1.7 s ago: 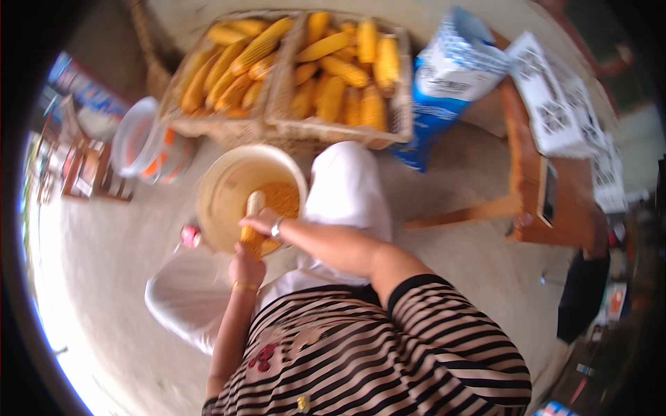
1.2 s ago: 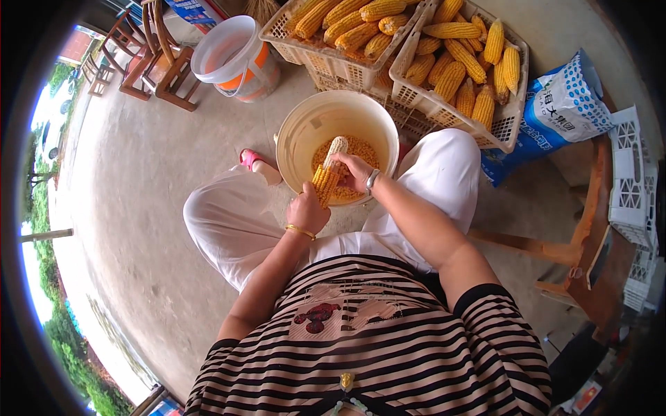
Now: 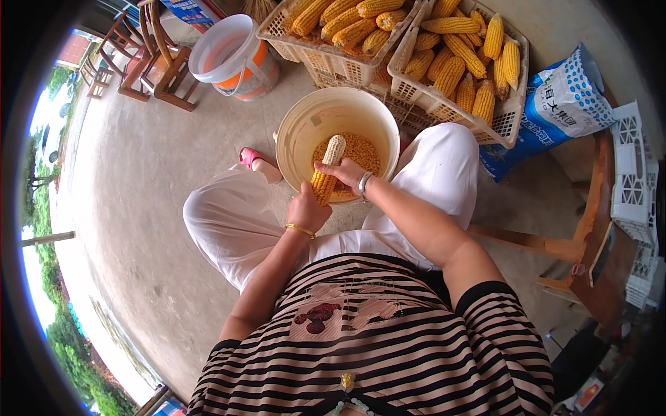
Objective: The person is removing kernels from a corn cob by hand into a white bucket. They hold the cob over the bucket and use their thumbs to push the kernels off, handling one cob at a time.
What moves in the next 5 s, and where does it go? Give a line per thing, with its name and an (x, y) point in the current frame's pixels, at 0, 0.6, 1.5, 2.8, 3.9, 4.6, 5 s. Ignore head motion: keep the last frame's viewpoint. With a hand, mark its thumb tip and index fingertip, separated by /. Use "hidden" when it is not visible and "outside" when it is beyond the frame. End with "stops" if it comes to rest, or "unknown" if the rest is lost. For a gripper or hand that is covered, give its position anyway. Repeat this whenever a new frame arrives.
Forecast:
left hand: (322, 206)/(309, 193) (322, 205)/(309, 193) (324, 201)/(315, 191) (332, 197)/(323, 195) (330, 195)/(321, 191) (326, 202)/(307, 192) (333, 201)/(310, 192)

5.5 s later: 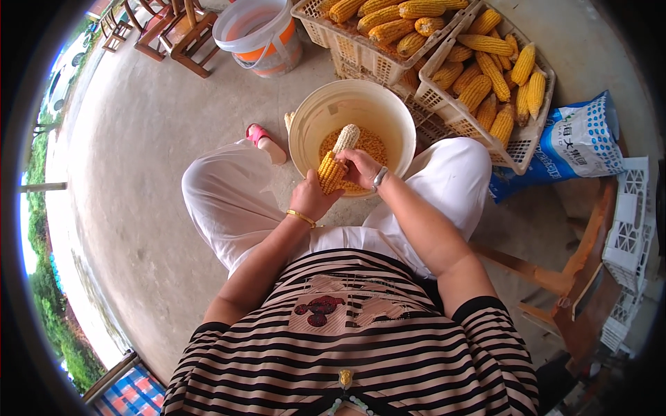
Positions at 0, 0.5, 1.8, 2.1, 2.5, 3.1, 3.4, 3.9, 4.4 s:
right hand: (336, 152)/(331, 158) (332, 155)/(329, 159) (334, 154)/(330, 160) (340, 153)/(333, 158) (336, 153)/(336, 158) (341, 159)/(337, 156) (334, 158)/(333, 159) (323, 155)/(321, 155) (317, 155)/(320, 157)

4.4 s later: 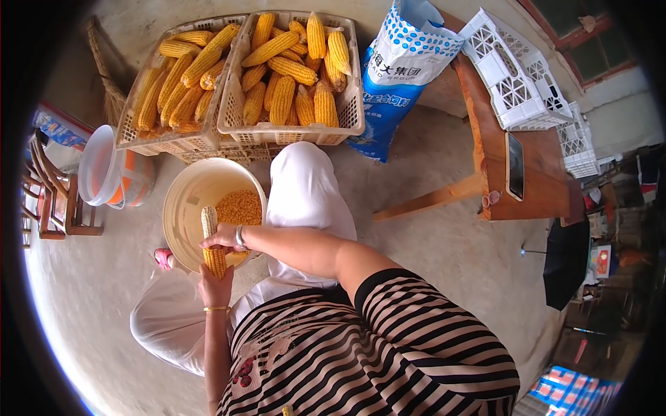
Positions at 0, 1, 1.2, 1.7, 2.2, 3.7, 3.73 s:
right hand: (200, 247)/(205, 246) (212, 242)/(213, 242) (214, 238)/(215, 240) (213, 243)/(216, 242) (213, 238)/(216, 240) (209, 246)/(213, 248) (206, 250)/(211, 250)

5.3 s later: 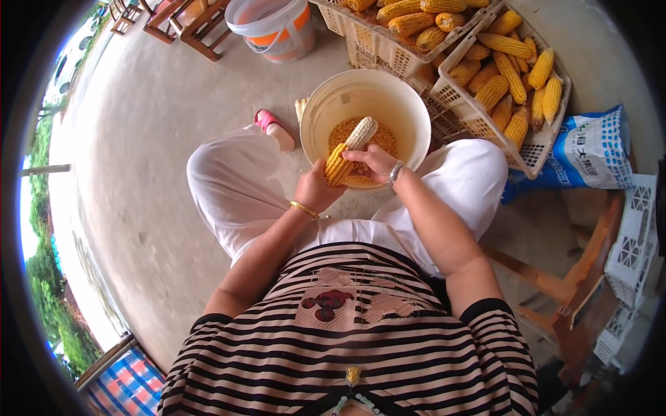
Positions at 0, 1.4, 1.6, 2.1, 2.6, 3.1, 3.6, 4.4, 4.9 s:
partly shelled corn cob: (350, 151) (350, 150) (354, 151) (353, 152) (344, 149) (342, 148) (345, 149) (336, 143) (346, 151)
right hand: (345, 153)/(340, 152) (350, 151)/(343, 151) (347, 143)/(342, 150) (351, 149)/(344, 151) (337, 145)/(335, 149) (324, 151)/(325, 150) (325, 151)/(328, 150) (337, 150)/(329, 150) (341, 143)/(341, 149)

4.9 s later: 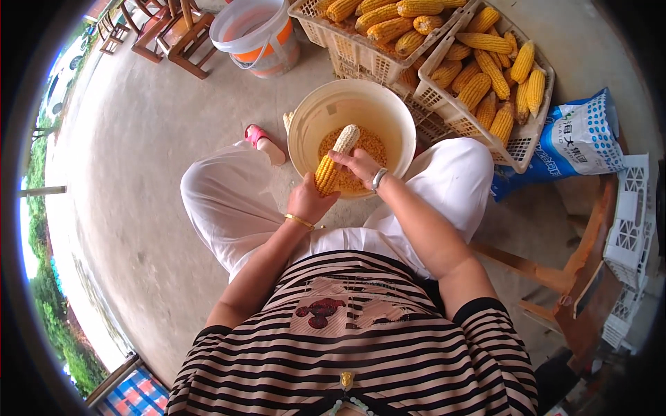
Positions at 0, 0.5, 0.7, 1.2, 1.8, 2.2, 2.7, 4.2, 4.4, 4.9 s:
partly shelled corn cob: (336, 160) (335, 155) (336, 157) (337, 156) (342, 158) (343, 157) (343, 157) (346, 160) stops
right hand: (331, 153)/(331, 159) (334, 154)/(330, 156) (333, 151)/(330, 158) (329, 154)/(327, 156) (338, 148)/(335, 157) (336, 151)/(333, 156) (341, 152)/(337, 157) (344, 157)/(336, 162) stops

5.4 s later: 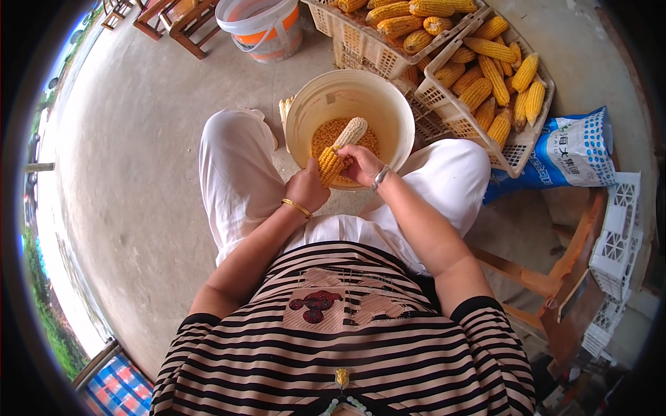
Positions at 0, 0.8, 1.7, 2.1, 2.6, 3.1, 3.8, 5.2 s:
partly shelled corn cob: (340, 151) (344, 150) (348, 149) (343, 153) (340, 152) (341, 151) (346, 138) (347, 144)
left hand: (319, 184)/(314, 170) (321, 186)/(316, 170) (322, 184)/(319, 172) (321, 183)/(319, 167) (318, 182)/(317, 165) (319, 182)/(317, 162) (347, 177)/(335, 154) (346, 179)/(323, 167)
right hand: (339, 149)/(332, 150) (332, 146)/(330, 150) (335, 146)/(332, 154) (333, 136)/(332, 153) (326, 141)/(330, 155) (321, 145)/(326, 153) (345, 127)/(338, 134) (335, 139)/(334, 146)

